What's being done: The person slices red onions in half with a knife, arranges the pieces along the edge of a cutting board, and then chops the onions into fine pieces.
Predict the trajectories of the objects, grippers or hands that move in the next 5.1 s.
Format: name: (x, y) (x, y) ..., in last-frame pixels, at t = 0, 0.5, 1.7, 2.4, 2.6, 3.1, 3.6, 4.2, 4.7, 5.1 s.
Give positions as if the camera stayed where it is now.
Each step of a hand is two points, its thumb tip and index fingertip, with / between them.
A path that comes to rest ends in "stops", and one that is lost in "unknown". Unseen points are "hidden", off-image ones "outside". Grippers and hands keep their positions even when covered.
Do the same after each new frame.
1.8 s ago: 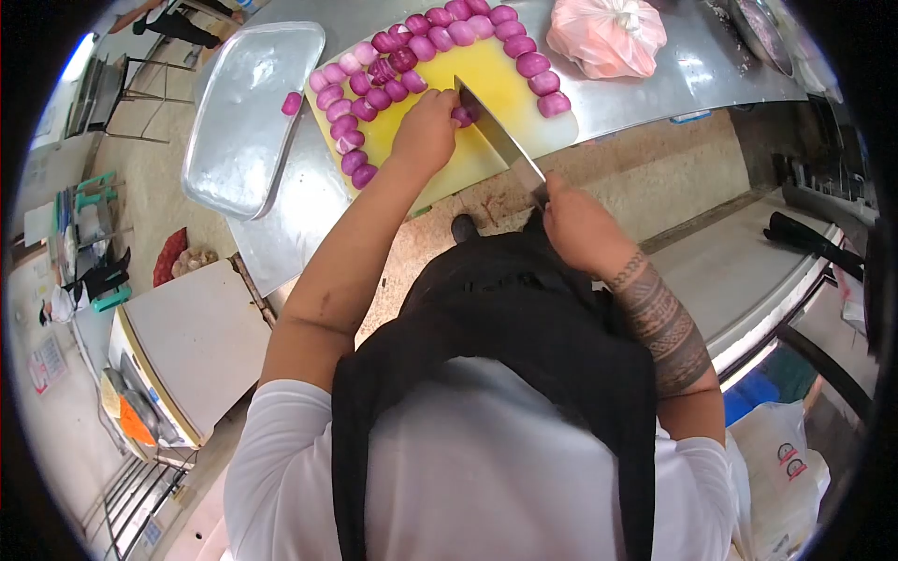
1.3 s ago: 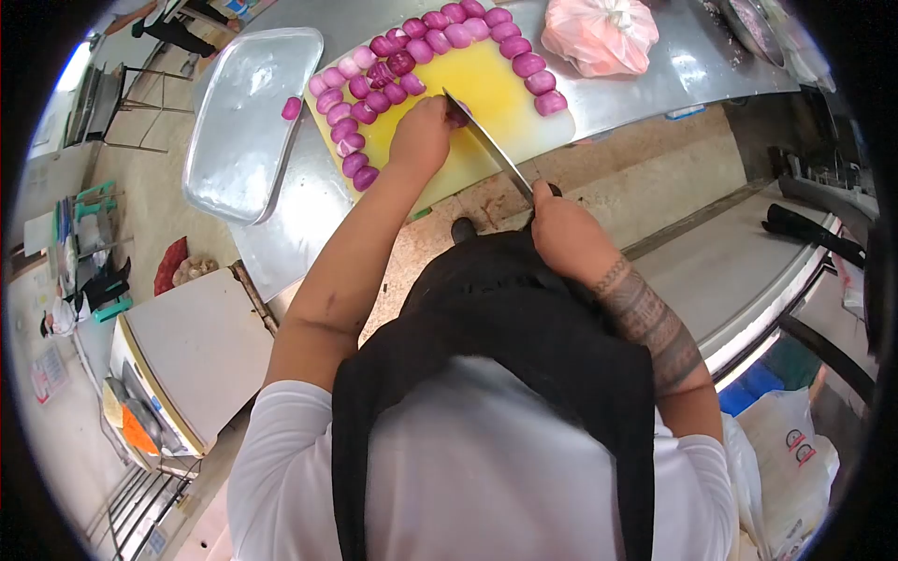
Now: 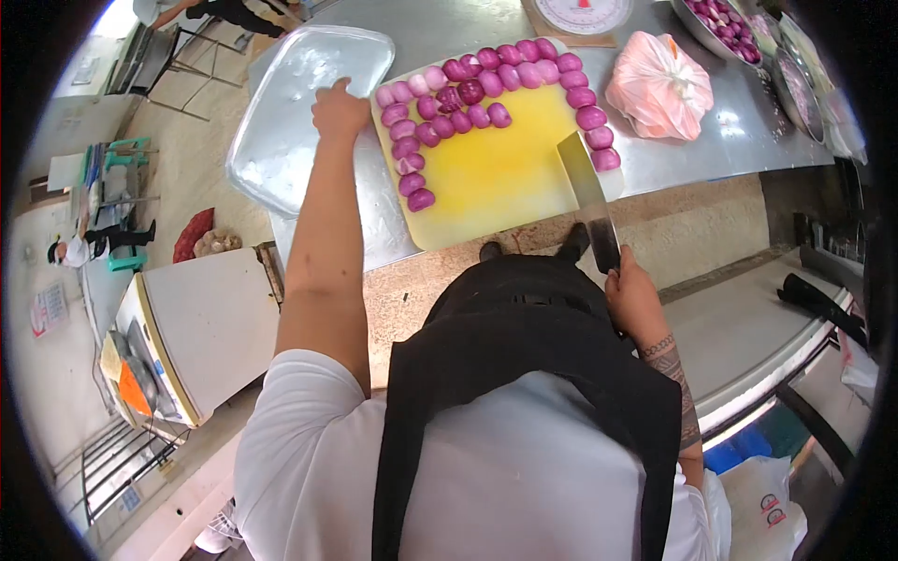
steel cleaver: (589, 199) (581, 192) (557, 209) (541, 214) (538, 214) (578, 211) (629, 216) (589, 199) (580, 195) (571, 196)
red onion half: (425, 139) (501, 174) (517, 179) (514, 175) (512, 174) (513, 175) (515, 108) stops
left hand: (368, 94)/(349, 84) (504, 187)/(500, 158) (515, 190)/(512, 170) (511, 188)/(505, 177) (512, 190)/(507, 181) (519, 188)/(512, 168) (523, 114)/(516, 92) (540, 171)/(544, 149) (543, 169)/(540, 155) (545, 170)/(541, 159)
right hand: (611, 272)/(619, 254) (609, 270)/(615, 251) (601, 286)/(601, 274) (585, 289)/(587, 275) (582, 289)/(583, 277) (610, 300)/(618, 286) (639, 294)/(643, 283) (616, 273)/(621, 259) (615, 274)/(615, 261) (609, 276)/(608, 265)

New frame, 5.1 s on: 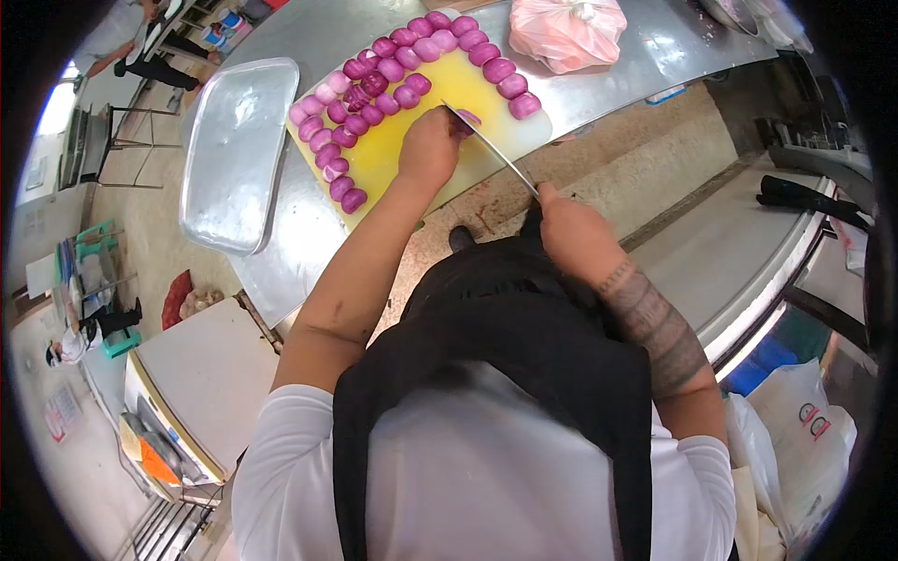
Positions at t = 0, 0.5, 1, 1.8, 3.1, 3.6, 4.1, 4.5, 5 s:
steel cleaver: (492, 149) (491, 142) (527, 151) (477, 144) (449, 134) (441, 139) (448, 154) (456, 139) (447, 156)
red onion half: (464, 122) (463, 122) (465, 122) (398, 172) (407, 151) (406, 154) stops
left hand: (463, 134)/(456, 125) (460, 134)/(451, 127) (461, 135)/(457, 111) (411, 175)/(390, 160) (397, 165)/(395, 148) (404, 172)/(391, 156) (405, 169)/(390, 161) (407, 165)/(391, 155) (408, 165)/(395, 164)
right hand: (557, 218)/(553, 207) (560, 216)/(555, 202) (582, 229)/(583, 213) (557, 169)/(555, 155) (522, 146)/(516, 131) (517, 167)/(518, 152) (521, 175)/(519, 157) (527, 159)/(525, 146) (526, 169)/(525, 162)

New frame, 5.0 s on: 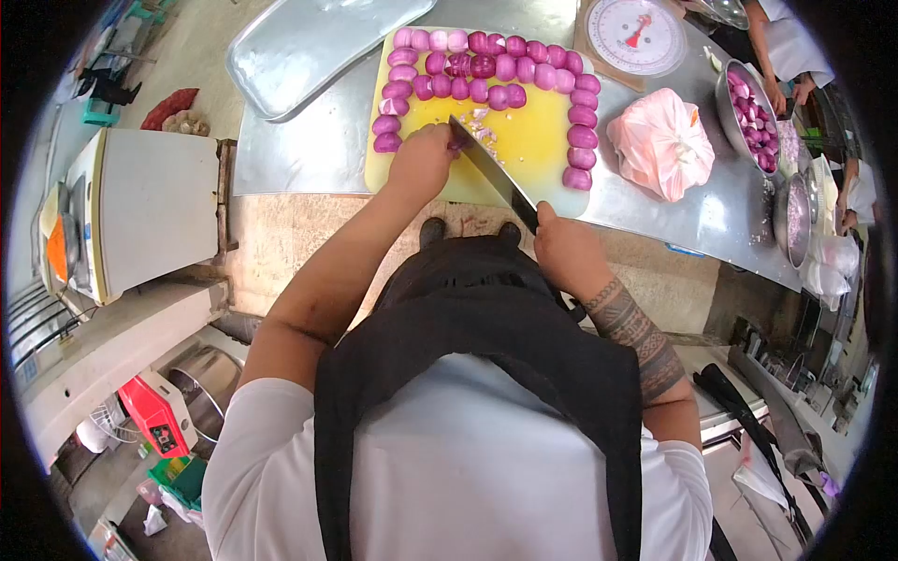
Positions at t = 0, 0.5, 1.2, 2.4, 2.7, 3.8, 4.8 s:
steel cleaver: (494, 171) (496, 172) (494, 167) (555, 211) (539, 209) (497, 166) (492, 171)
red onion half: (515, 95) (515, 95) (515, 95) (525, 99) (535, 107) (459, 143) (451, 147)
left hand: (456, 152)/(447, 142) (450, 158)/(443, 149) (449, 146)/(444, 147) (512, 104)/(533, 96) (530, 110)/(537, 101) (441, 155)/(450, 133) (448, 157)/(443, 141)
right hand: (545, 230)/(548, 224) (543, 229)/(549, 219) (543, 236)/(547, 225) (586, 278)/(594, 274) (582, 268)/(589, 260) (538, 221)/(545, 208) (536, 227)/(544, 214)

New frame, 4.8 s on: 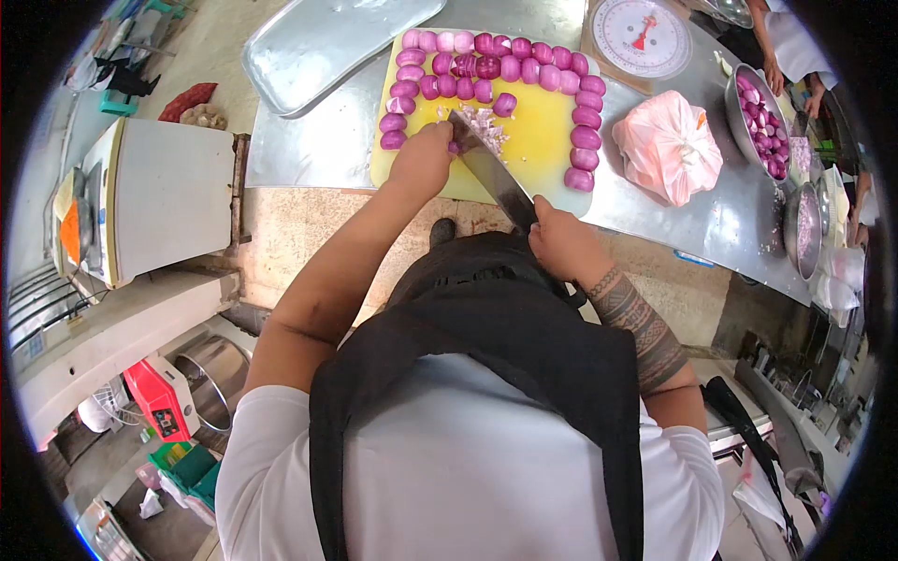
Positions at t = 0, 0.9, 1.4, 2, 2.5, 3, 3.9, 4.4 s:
steel cleaver: (492, 168) (490, 166) (500, 163) (492, 166) (485, 170) (471, 180) (507, 154) (501, 158)
red onion half: (504, 104) (504, 104) (504, 104) (504, 104) (504, 104) (504, 104) (458, 132) (460, 132)
left hand: (452, 155)/(446, 139) (455, 150)/(445, 141) (445, 153)/(441, 146) (452, 149)/(447, 144) (450, 152)/(443, 147) (490, 80)/(499, 76) (469, 138)/(452, 119) (453, 151)/(454, 121)
right hand: (535, 225)/(543, 212) (545, 225)/(547, 215) (547, 222)/(551, 210) (545, 227)/(548, 216) (537, 234)/(542, 223) (523, 237)/(529, 223) (543, 210)/(552, 198) (543, 215)/(549, 203)

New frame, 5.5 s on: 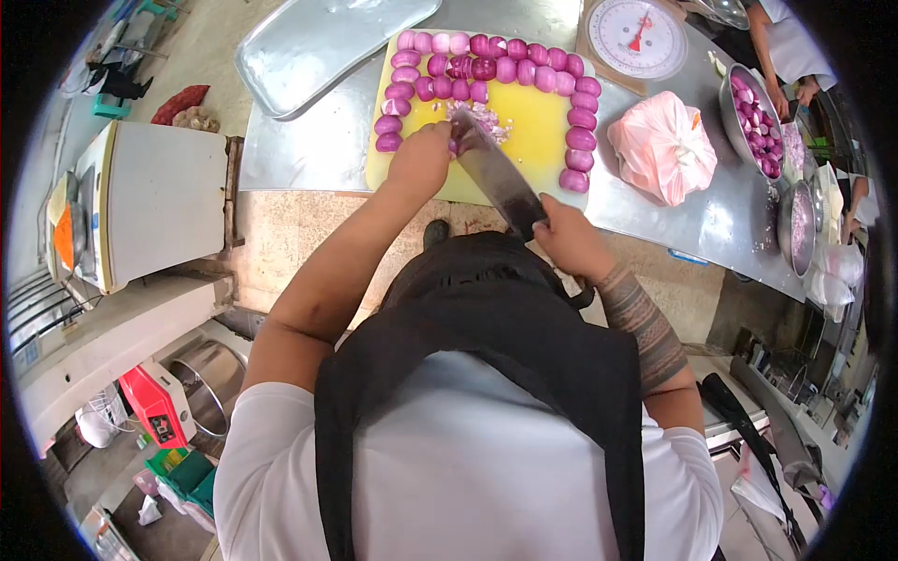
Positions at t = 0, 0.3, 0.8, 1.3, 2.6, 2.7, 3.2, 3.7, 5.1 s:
steel cleaver: (497, 171) (493, 161) (493, 169) (496, 170) (569, 170) (577, 175) (517, 201) (498, 155) (495, 178)
red onion half: (478, 91) (478, 91) (478, 91) (478, 91) (478, 91) (483, 88) (502, 71) (451, 150) (455, 149)
left hand: (451, 155)/(446, 137) (453, 148)/(447, 138) (452, 152)/(444, 144) (450, 148)/(448, 144) (464, 82)/(480, 77) (476, 98)/(490, 95) (503, 80)/(506, 65) (462, 160)/(450, 137) (453, 158)/(450, 139)
right hand: (537, 223)/(541, 207) (543, 226)/(548, 214) (543, 226)/(547, 214) (545, 228)/(550, 217) (575, 244)/(579, 230) (583, 247)/(587, 233) (554, 265)/(556, 247) (536, 211)/(544, 201) (536, 234)/(542, 223)

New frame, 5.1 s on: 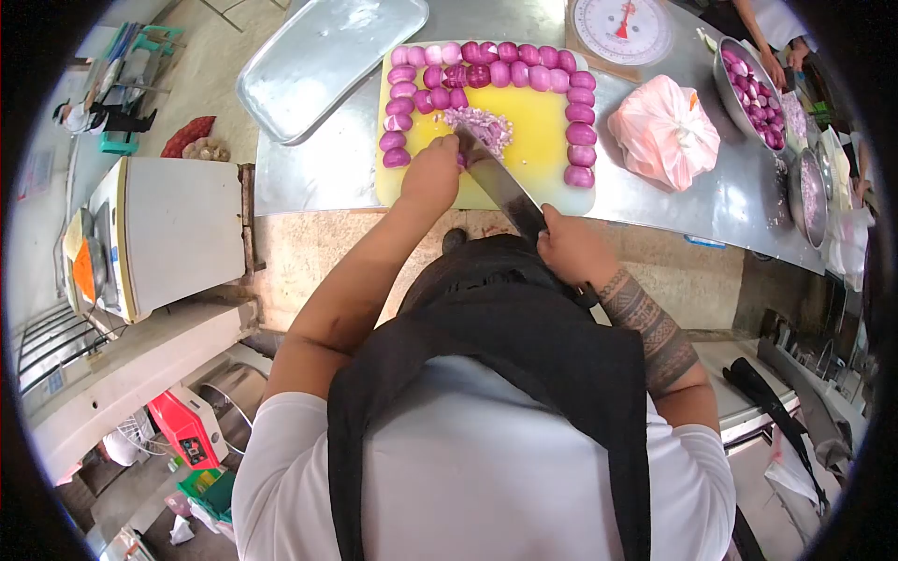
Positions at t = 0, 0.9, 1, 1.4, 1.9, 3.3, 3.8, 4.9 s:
steel cleaver: (501, 182) (496, 177) (495, 173) (513, 170) (502, 179) (598, 175) (487, 182) (501, 170)
red onion half: (457, 98) (457, 98) (457, 98) (457, 98) (457, 98) (473, 100) (446, 78) (464, 154)
left hand: (459, 167)/(453, 149) (462, 162)/(452, 153) (461, 163)/(452, 154) (456, 165)/(450, 156) (465, 161)/(457, 158) (470, 100)/(475, 96) (456, 92)/(446, 80) (450, 157)/(456, 141)
right hand: (546, 233)/(551, 222) (551, 235)/(553, 223) (551, 232)/(553, 219) (556, 229)/(561, 217) (552, 236)/(554, 226) (596, 247)/(600, 228) (535, 229)/(538, 218) (547, 213)/(551, 201)

